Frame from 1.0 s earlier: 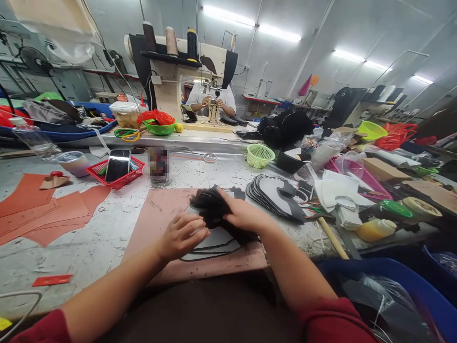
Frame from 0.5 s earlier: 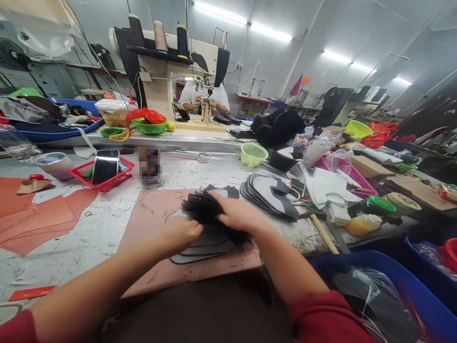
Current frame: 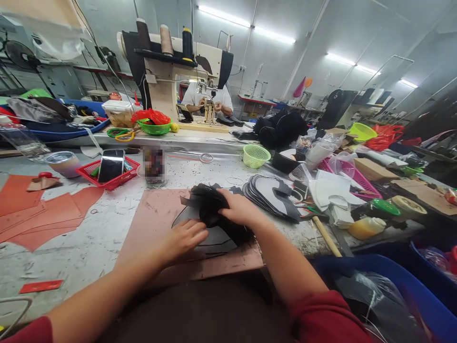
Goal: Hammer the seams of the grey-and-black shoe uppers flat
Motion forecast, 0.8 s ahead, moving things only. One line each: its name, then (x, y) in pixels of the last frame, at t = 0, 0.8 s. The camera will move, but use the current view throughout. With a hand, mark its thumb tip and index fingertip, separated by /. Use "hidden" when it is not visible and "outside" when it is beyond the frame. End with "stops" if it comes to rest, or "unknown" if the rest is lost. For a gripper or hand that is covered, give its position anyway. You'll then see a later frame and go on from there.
left hand: (202, 247)/(204, 234) (195, 236)/(203, 235)
right hand: (222, 212)/(216, 190) (216, 222)/(210, 199)

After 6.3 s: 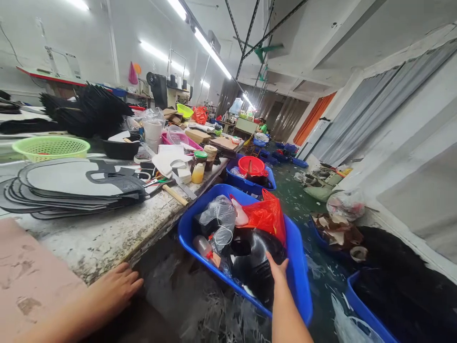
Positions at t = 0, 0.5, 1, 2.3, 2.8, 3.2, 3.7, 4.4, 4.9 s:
thick stack of glossy black shoe uppers: hidden (256, 259) (298, 233) hidden hidden hidden hidden hidden hidden

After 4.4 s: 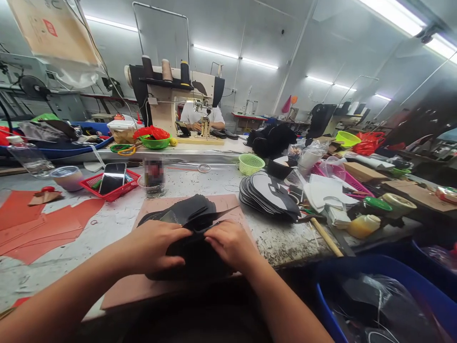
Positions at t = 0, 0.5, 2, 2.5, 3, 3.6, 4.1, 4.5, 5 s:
thick stack of glossy black shoe uppers: (187, 240) (185, 251) (184, 239) (179, 240) (181, 236) (186, 238) (183, 226) (191, 252) (182, 260)
small bunch of black shoe uppers: hidden (190, 211) (175, 181) (116, 145) (144, 161) (162, 163) (213, 234) (214, 203) (207, 212)
left hand: (180, 252)/(191, 239) (180, 228)/(196, 219) (169, 180)/(169, 160) (101, 137)/(79, 110) (133, 156)/(136, 144) (152, 159)/(160, 153) (192, 246)/(218, 238) (199, 207)/(202, 210) (192, 234)/(194, 237)
right hand: (208, 237)/(204, 239) (202, 249)/(199, 243) (200, 243)/(197, 232) (191, 266)/(185, 249) (212, 236)/(199, 236) (224, 259)/(213, 257) (225, 239)/(217, 234) (221, 208)/(221, 202) (207, 257)/(202, 249)

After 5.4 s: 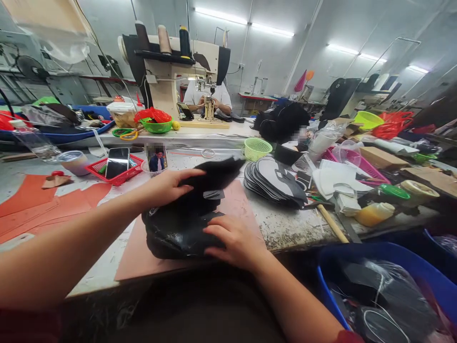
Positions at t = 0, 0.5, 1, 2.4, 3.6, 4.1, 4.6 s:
thick stack of glossy black shoe uppers: (184, 232) (193, 244) (191, 235) (194, 237) (191, 240) (193, 239) (187, 238)
small bunch of black shoe uppers: (200, 184) (208, 207) (201, 196) (202, 194) (207, 197) (208, 196) (203, 191)
left hand: (192, 187)/(204, 173) (193, 235)/(205, 217) (193, 204)/(204, 200) (191, 207)/(206, 202) (195, 210)/(206, 210) (194, 219)/(209, 210) (193, 204)/(211, 197)
right hand: (207, 247)/(204, 232) (220, 221)/(213, 221) (223, 215)/(219, 209) (228, 224)/(227, 216) (219, 225)/(214, 222) (226, 212)/(216, 209) (211, 252)/(213, 233)

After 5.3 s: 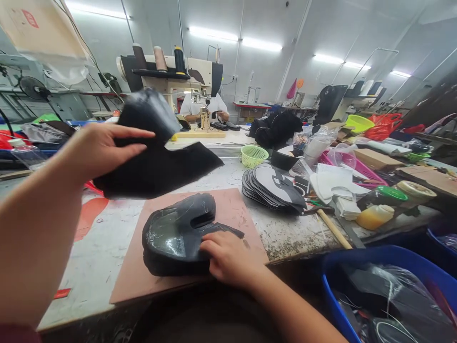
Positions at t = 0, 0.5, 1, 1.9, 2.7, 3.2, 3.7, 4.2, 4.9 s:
thick stack of glossy black shoe uppers: (184, 236) (184, 238) (183, 253) (185, 245) (189, 248) (194, 249) (199, 251) stops
small bunch of black shoe uppers: (154, 152) (104, 142) (197, 197) (185, 194) (194, 203) (198, 205) (201, 207) (203, 210) (205, 209)
left hand: (150, 142)/(147, 136) (99, 128)/(92, 120) (183, 204)/(193, 205) (187, 199)/(196, 183) (188, 211)/(203, 197) (192, 229)/(202, 218) (189, 245)/(202, 228) (186, 252)/(200, 232) (187, 232)/(200, 228)
right hand: (212, 258)/(200, 251) (219, 248)/(206, 249) (207, 228)/(202, 221) (212, 265)/(213, 249) (221, 247)/(219, 238) (225, 252)/(221, 245) (228, 254)/(223, 241) (230, 248)/(224, 243) (231, 225)/(232, 227)

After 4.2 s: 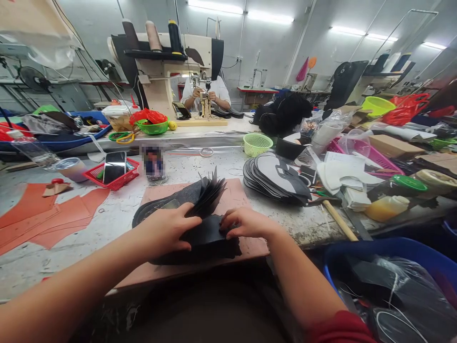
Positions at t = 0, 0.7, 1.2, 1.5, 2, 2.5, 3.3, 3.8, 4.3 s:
left hand: (182, 243)/(197, 223) (183, 224)/(197, 220) (186, 233)/(198, 219) (183, 239)/(198, 222) (185, 224)/(204, 219) unknown
right hand: (227, 239)/(221, 234) (228, 217)/(228, 219) (220, 240)/(217, 231) (222, 224)/(218, 227) (222, 235)/(219, 232) (216, 242)/(215, 232) (216, 231)/(213, 231) (219, 232)/(215, 227) (222, 218)/(226, 217)

